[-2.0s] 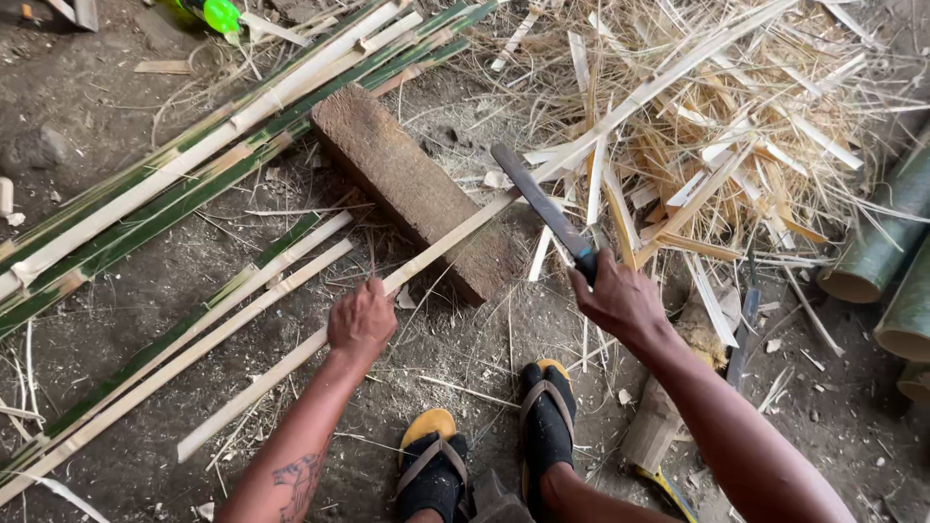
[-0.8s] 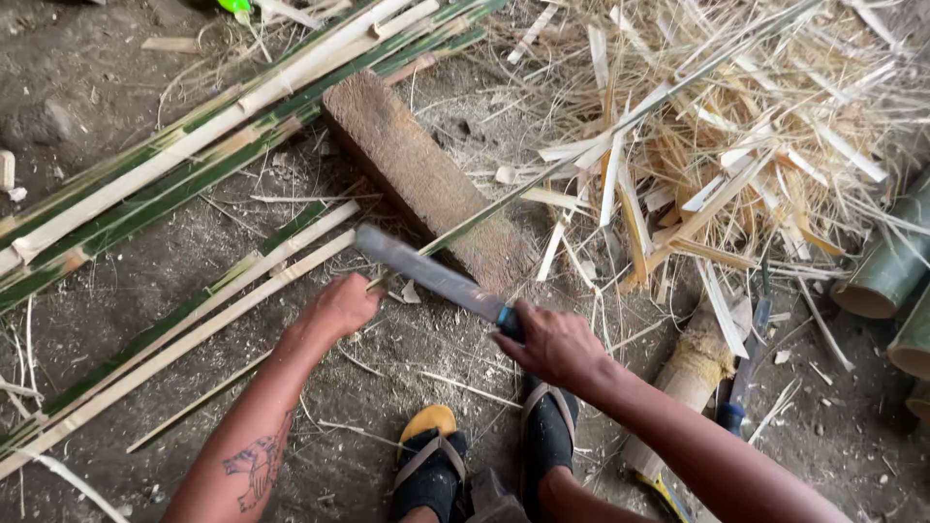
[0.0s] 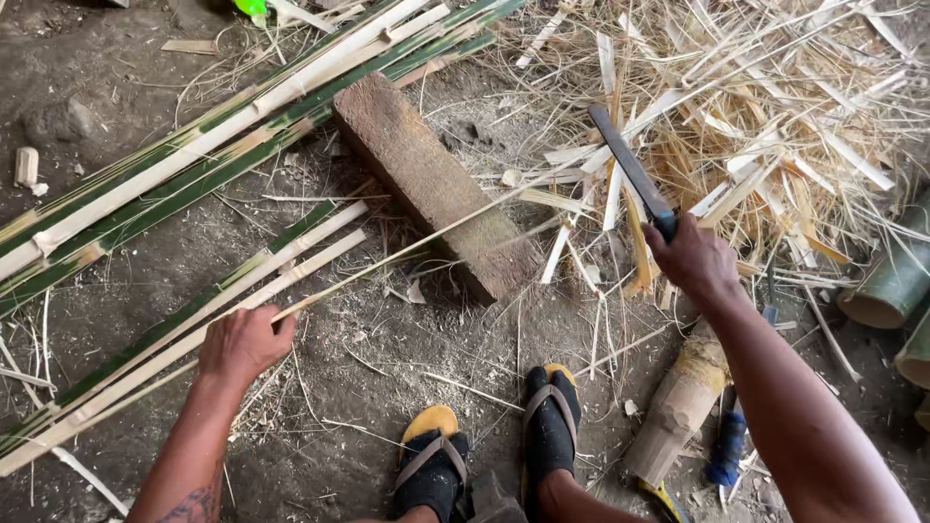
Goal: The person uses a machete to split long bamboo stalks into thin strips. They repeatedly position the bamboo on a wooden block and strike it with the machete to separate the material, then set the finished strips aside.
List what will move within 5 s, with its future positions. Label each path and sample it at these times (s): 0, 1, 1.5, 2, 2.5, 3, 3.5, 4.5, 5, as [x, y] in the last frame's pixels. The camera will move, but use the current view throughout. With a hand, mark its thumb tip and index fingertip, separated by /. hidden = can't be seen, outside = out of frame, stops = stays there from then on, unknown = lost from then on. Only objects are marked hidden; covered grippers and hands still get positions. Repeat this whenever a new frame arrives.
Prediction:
machete with blue-black handle: [635, 174] [533, 212] [536, 200] [670, 150] [499, 220] [620, 165] [693, 148] [573, 199] [664, 160]
long thin pale bamboo strip: [458, 225] [462, 233] [459, 221] [463, 216] [461, 220] [448, 234] [485, 222] [481, 235] [462, 241]
left hand: [302, 317]/[286, 323] [386, 286]/[374, 304] [341, 296]/[327, 299] [331, 298]/[313, 318] [386, 274]/[364, 294] [346, 300]/[322, 323] [346, 309]/[334, 329] [378, 291]/[364, 313] [349, 301]/[334, 323]
right hand: [643, 235]/[666, 244] [547, 289]/[569, 288] [568, 266]/[592, 266] [662, 230]/[676, 241] [525, 296]/[551, 295] [625, 232]/[644, 243] [686, 218]/[710, 238] [583, 274]/[608, 272] [658, 231]/[681, 246]

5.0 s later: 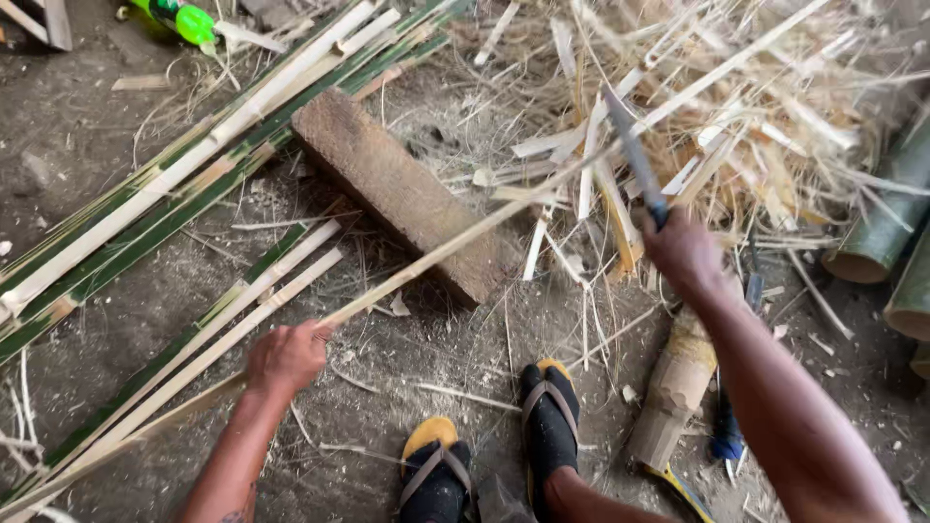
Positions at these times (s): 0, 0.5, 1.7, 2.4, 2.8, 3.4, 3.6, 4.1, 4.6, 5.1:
machete with blue-black handle: [635, 155] [477, 239] [516, 229] [492, 247] [562, 194] [457, 282] [493, 233] [472, 249] [493, 226] [443, 294]
left hand: [332, 321]/[319, 345] [391, 279]/[377, 295] [418, 275]/[411, 289] [325, 315]/[333, 319] [397, 281]/[393, 292] [400, 286]/[392, 304] [389, 292]/[377, 304] [341, 317]/[328, 334] [349, 312]/[341, 328] [346, 298]/[344, 314]
right hand: [635, 226]/[660, 240] [510, 314]/[537, 312] [548, 288]/[570, 292] [554, 287]/[577, 281] [577, 264]/[601, 268] [524, 316]/[551, 309] [521, 308]/[547, 307] [537, 302]/[559, 295] [543, 293]/[564, 290] [512, 340]/[534, 326]

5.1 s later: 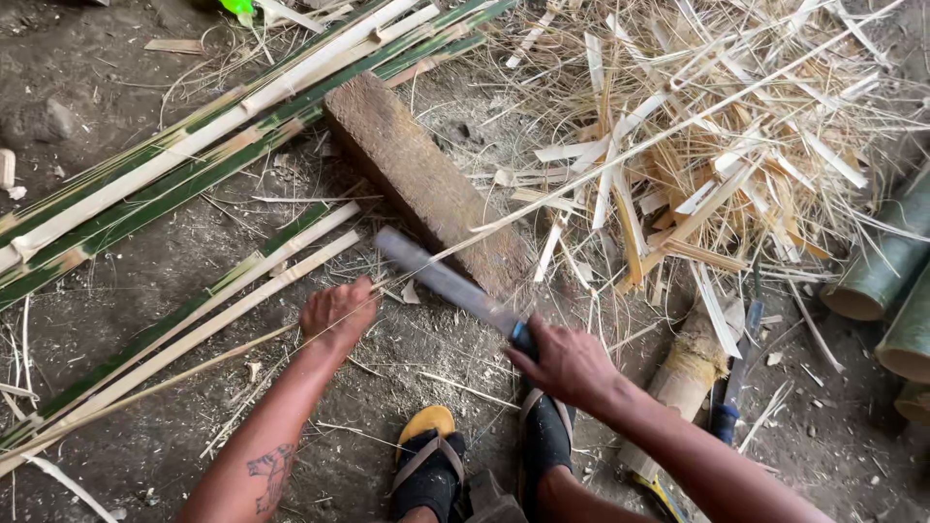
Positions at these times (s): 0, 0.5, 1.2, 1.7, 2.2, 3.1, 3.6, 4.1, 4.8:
machete with blue-black handle: [458, 289] [524, 243] [452, 278] [500, 241] [599, 210] [461, 285] [584, 214] [580, 213] [601, 213]
long thin pale bamboo strip: [462, 245] [466, 245] [464, 235] [456, 237] [474, 233] [473, 238] [466, 242] [464, 233] [460, 226]
left hand: [359, 287]/[356, 303] [323, 305]/[311, 318] [376, 285]/[367, 291] [344, 294]/[330, 308] [312, 294]/[302, 302] [384, 278]/[378, 287] [339, 287]/[335, 302] [293, 298]/[292, 307] [298, 305]/[293, 260]
right hand: [522, 339]/[544, 328] [581, 293]/[603, 294] [511, 331]/[539, 324] [545, 308]/[567, 306] [619, 274]/[641, 281] [521, 332]/[546, 326] [580, 282]/[601, 291] [592, 281]/[608, 285] [612, 279]/[638, 290]

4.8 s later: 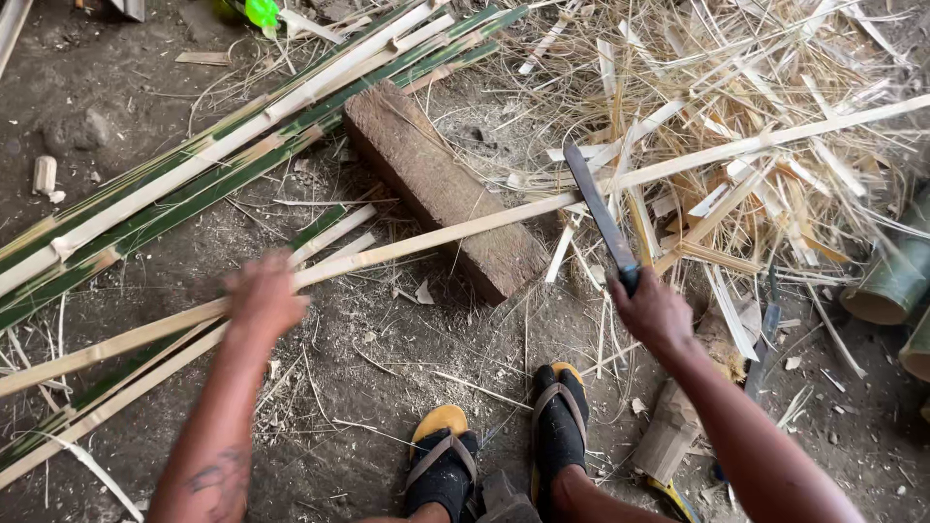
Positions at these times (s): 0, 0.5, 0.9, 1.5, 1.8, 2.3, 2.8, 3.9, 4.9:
machete with blue-black handle: [602, 215] [572, 231] [474, 276] [516, 253] [509, 255] [525, 249] [495, 262] [626, 216] [498, 261]
long thin pale bamboo strip: [462, 230] [470, 247] [473, 235] [469, 238] [469, 238] [469, 238] [484, 238] [467, 245] [445, 260]
left hand: [304, 309]/[299, 265] [353, 281]/[346, 291] [382, 292]/[356, 313] [402, 294]/[385, 252] [450, 288]/[456, 242] [440, 262]/[426, 243] [416, 270]/[403, 284] [343, 298]/[328, 319] [409, 283]/[389, 301]
right hand: [614, 280]/[639, 291] [599, 295]/[617, 305] [535, 338]/[554, 331] [552, 322]/[580, 307] [545, 326]/[574, 305] [571, 313]/[596, 303] [533, 331]/[560, 325] [639, 284]/[662, 288] [524, 326]/[551, 329]

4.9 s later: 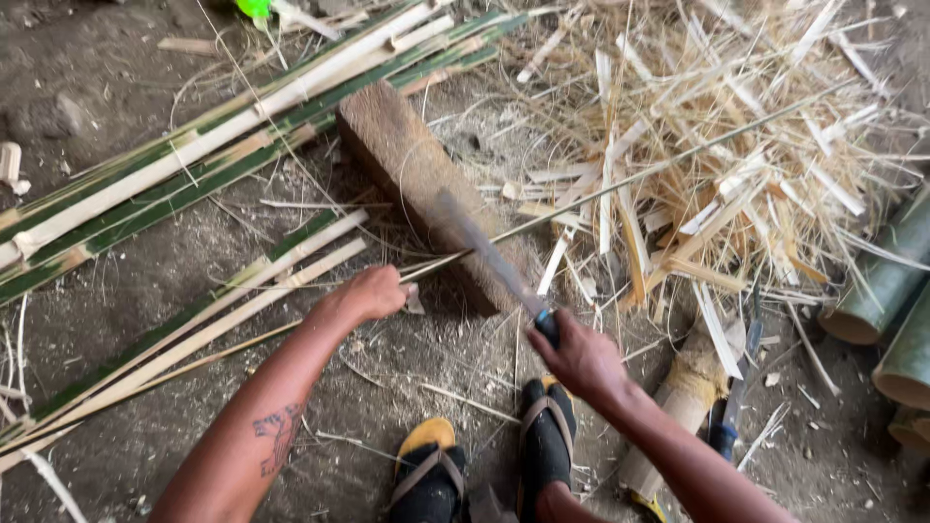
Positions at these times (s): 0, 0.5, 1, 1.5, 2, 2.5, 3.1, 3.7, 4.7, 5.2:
machete with blue-black handle: [498, 264] [531, 239] [629, 220] [479, 296] [583, 223] [697, 189] [473, 294] [516, 246] [635, 204] [559, 233]
long thin pale bamboo strip: [443, 261] [442, 251] [440, 252] [453, 273] [441, 270] [444, 282] [472, 261] [450, 258] [407, 272] [383, 273]
left hand: [406, 284]/[385, 302] [338, 312]/[299, 326] [351, 300]/[330, 312] [418, 295]/[415, 300] [386, 299]/[368, 319] [353, 320]/[353, 329] [404, 290]/[395, 305] [329, 322]/[323, 327] [326, 296]/[318, 311] [413, 272]/[395, 254]
right hand: [523, 331]/[550, 335] [576, 302]/[600, 301] [653, 282]/[678, 295] [533, 355]/[558, 346] [592, 289]/[612, 289] [688, 247]/[710, 263] [531, 351]/[554, 345] [576, 309]/[599, 306] [630, 267]/[659, 273] [573, 297]/[597, 294]

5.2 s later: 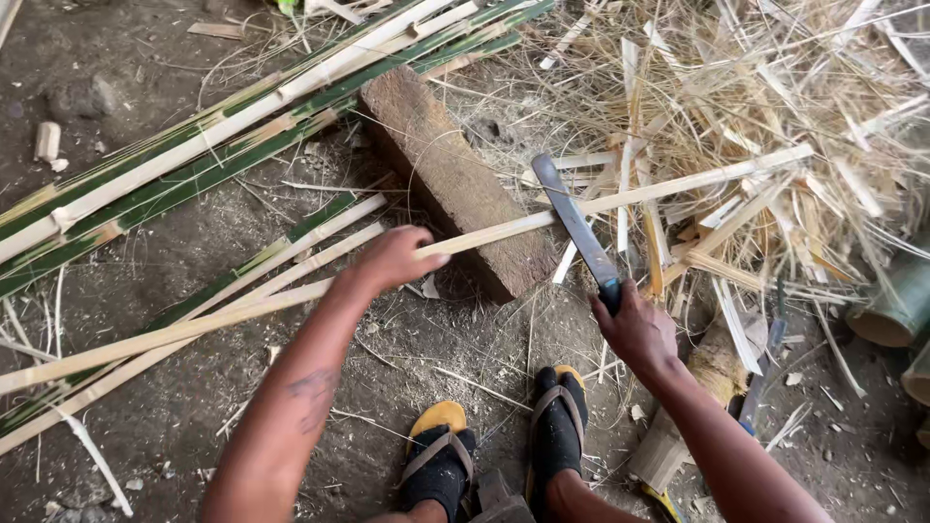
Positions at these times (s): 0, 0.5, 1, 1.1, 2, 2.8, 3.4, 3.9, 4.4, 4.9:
machete with blue-black handle: [578, 231] [556, 244] [634, 230] [558, 253] [618, 220] [612, 238] [491, 288] [534, 244] [582, 231] [590, 237]
long thin pale bamboo strip: [400, 260] [412, 271] [382, 276] [396, 267] [376, 279] [377, 277] [404, 283] [406, 275] [389, 287] [363, 285]
left hand: [430, 262]/[412, 243] [438, 265]/[419, 285] [376, 285]/[360, 307] [394, 278]/[379, 296] [375, 290]/[354, 307] [338, 299]/[318, 316] [434, 271]/[424, 287] [433, 267]/[425, 277] [392, 278]/[385, 287] [336, 296]/[325, 308]
right hand: [589, 296]/[613, 294] [565, 317]/[589, 325] [636, 294]/[658, 306] [574, 328]/[594, 333] [628, 287]/[650, 303] [656, 306]/[677, 311] [548, 345]/[572, 340] [557, 328]/[584, 332] [600, 304]/[621, 312] [633, 301]/[650, 308]

